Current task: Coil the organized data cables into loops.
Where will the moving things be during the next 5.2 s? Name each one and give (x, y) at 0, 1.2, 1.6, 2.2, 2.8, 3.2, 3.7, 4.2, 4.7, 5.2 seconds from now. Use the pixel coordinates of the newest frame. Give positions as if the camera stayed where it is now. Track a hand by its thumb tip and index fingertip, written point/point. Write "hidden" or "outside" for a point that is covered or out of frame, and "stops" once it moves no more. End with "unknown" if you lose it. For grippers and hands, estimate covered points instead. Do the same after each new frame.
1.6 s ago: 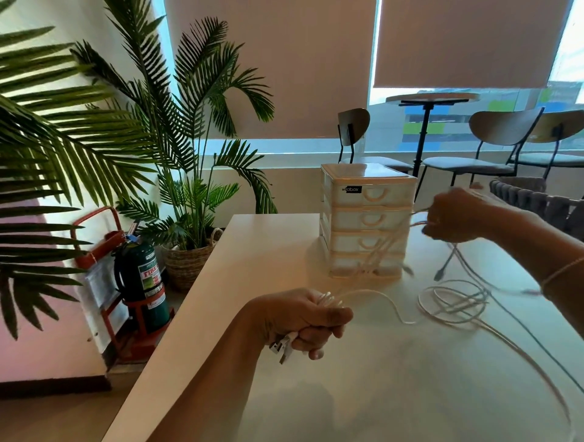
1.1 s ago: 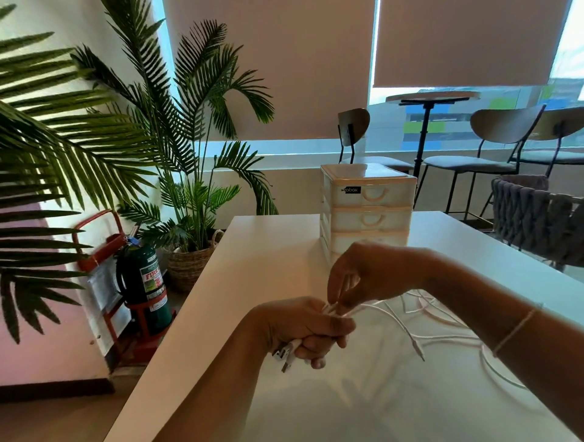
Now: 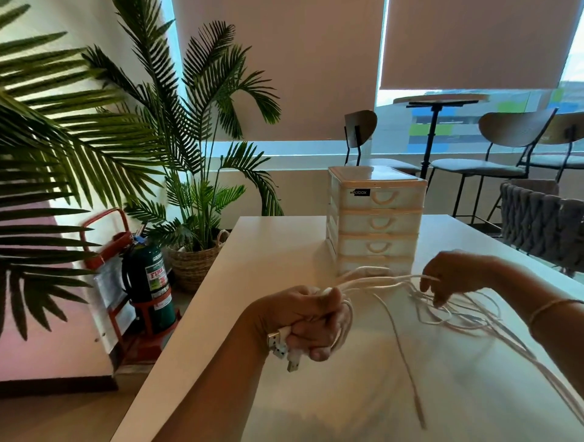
bundle of white data cables: (341, 310) (337, 305) (315, 308) (324, 295) (330, 296) (329, 300) (308, 277) (299, 276) (294, 273) (293, 256)
left hand: (355, 296)/(356, 332) (353, 292)/(348, 329) (332, 256)/(355, 293) (312, 247)/(343, 277) (320, 245)/(350, 276) (325, 251)/(343, 277) (277, 231)/(305, 257) (278, 234)/(293, 254) (264, 230)/(278, 261) (310, 242)/(306, 263)
right hand: (432, 307)/(416, 297) (321, 245)/(322, 282) (324, 239)/(318, 300) (326, 235)/(338, 281) (328, 234)/(342, 272) (327, 229)/(325, 269) (328, 238)/(302, 258) (317, 254)/(303, 273) (305, 284)/(296, 295) (300, 311)/(296, 316)

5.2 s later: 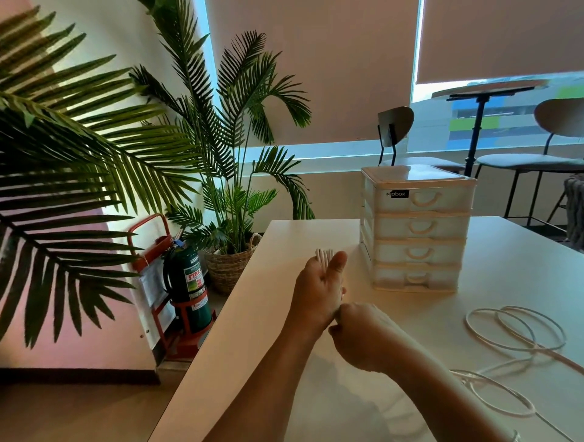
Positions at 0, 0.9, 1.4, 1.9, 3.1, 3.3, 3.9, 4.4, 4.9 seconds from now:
bundle of white data cables: (325, 262) (357, 279) (363, 286) (371, 291) (354, 300) (347, 296) (338, 295) (346, 297) (346, 312)
left hand: (343, 248)/(339, 270) (371, 280)/(354, 247) (396, 319)/(365, 262) (399, 303)/(393, 299) (331, 251)/(356, 285) (326, 251)/(351, 284) (319, 250)/(338, 281) (322, 249)/(349, 285) (334, 258)/(348, 302)
right hand: (333, 321)/(329, 326) (354, 333)/(361, 336) (375, 327)/(380, 328) (370, 291)/(380, 291) (445, 269)/(468, 297) (462, 272)/(477, 304) (472, 211)/(464, 210) (351, 246)/(357, 269) (386, 288)/(402, 291)

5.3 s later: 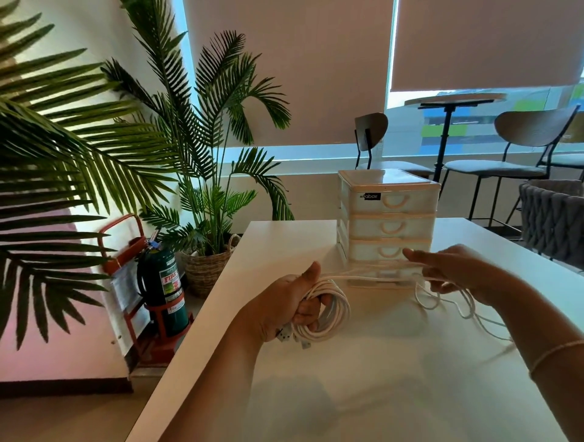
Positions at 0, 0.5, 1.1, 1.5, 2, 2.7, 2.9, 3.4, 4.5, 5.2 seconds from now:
bundle of white data cables: (326, 312) (323, 308) (325, 317) (296, 293) (293, 291) (256, 263) (291, 264) (292, 267) (351, 293) (336, 285)
left hand: (318, 262)/(325, 304) (316, 260)/(325, 300) (330, 271)/(327, 308) (291, 249)/(295, 279) (283, 245)/(290, 281) (244, 210)/(257, 253) (280, 209)/(292, 253) (282, 210)/(294, 255) (328, 232)/(353, 286) (320, 240)/(341, 269)
right hand: (395, 254)/(418, 280) (341, 296)/(342, 273) (398, 259)/(390, 268) (425, 263)/(440, 258) (502, 215)/(522, 245) (535, 221)/(561, 215) (459, 257)/(443, 247) (542, 174)/(521, 164) (347, 225)/(349, 255) (344, 240)/(340, 267)

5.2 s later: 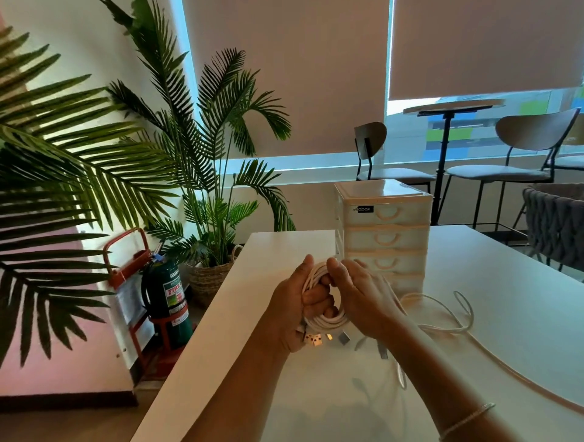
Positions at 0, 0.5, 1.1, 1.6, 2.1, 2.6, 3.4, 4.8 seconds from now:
bundle of white data cables: (326, 301) (328, 310) (326, 313) (313, 293) (306, 283) (303, 282) (303, 278) (315, 294)
left hand: (310, 255)/(329, 284) (320, 267)/(337, 284) (316, 266)/(332, 283) (293, 256)/(310, 274) (285, 255)/(294, 270) (283, 255)/(291, 269) (272, 247)/(298, 280) (279, 251)/(314, 278)
right hand: (331, 256)/(330, 282) (321, 255)/(323, 281) (316, 253)/(319, 284) (325, 266)/(316, 263) (313, 290)/(322, 272) (315, 323)/(308, 308) (294, 312)/(293, 301) (319, 246)/(311, 265)

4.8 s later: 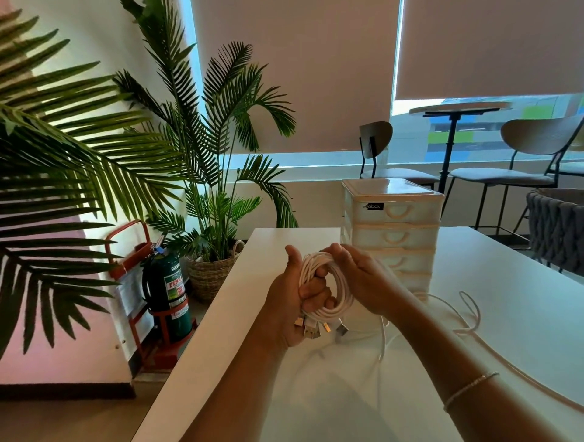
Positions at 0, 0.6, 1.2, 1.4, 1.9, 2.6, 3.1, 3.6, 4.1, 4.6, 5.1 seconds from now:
bundle of white data cables: (326, 290) (333, 306) (330, 305) (321, 293) (306, 277) (314, 284) (316, 288) (311, 279) (311, 273) (342, 314) (357, 326)
left hand: (290, 245)/(326, 273) (324, 259)/(335, 287) (321, 260)/(329, 281) (309, 251)/(319, 274) (270, 243)/(293, 262) (295, 250)/(301, 272) (316, 262)/(332, 273) (291, 243)/(312, 276) (318, 257)/(331, 281) (338, 267)/(352, 316) (356, 281)/(373, 317)
right hand: (331, 242)/(321, 260) (327, 244)/(316, 245) (326, 235)/(329, 269) (337, 244)/(326, 275) (328, 273)/(317, 305) (348, 244)/(325, 299) (337, 253)/(331, 292) (325, 306)/(318, 307) (314, 317)/(319, 334) (332, 311)/(338, 320) (341, 272)/(345, 281)

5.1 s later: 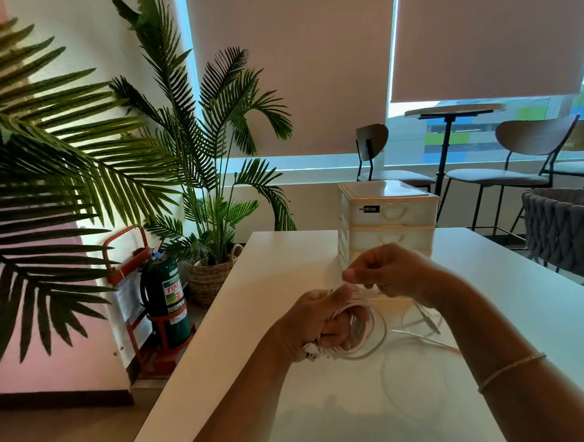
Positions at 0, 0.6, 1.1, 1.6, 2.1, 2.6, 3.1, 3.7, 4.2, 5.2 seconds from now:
bundle of white data cables: (354, 328) (316, 297) (275, 282) (279, 287) (322, 304) (339, 325) (334, 329) (329, 330) (330, 321) (315, 300)
left hand: (352, 284)/(369, 320) (293, 258)/(308, 284) (247, 250)/(263, 270) (255, 254)/(270, 275) (306, 264)/(316, 295) (327, 258)/(345, 290) (328, 267)/(339, 306) (331, 283)/(322, 307) (336, 291)/(322, 307) (293, 255)/(300, 294)
right hand: (338, 275)/(342, 284) (377, 257)/(381, 305) (478, 294)/(462, 270) (450, 278)/(455, 298) (447, 249)/(472, 242) (300, 269)/(326, 299) (303, 285)/(317, 306) (314, 285)/(324, 301) (330, 293)/(327, 301) (329, 282)/(322, 293)

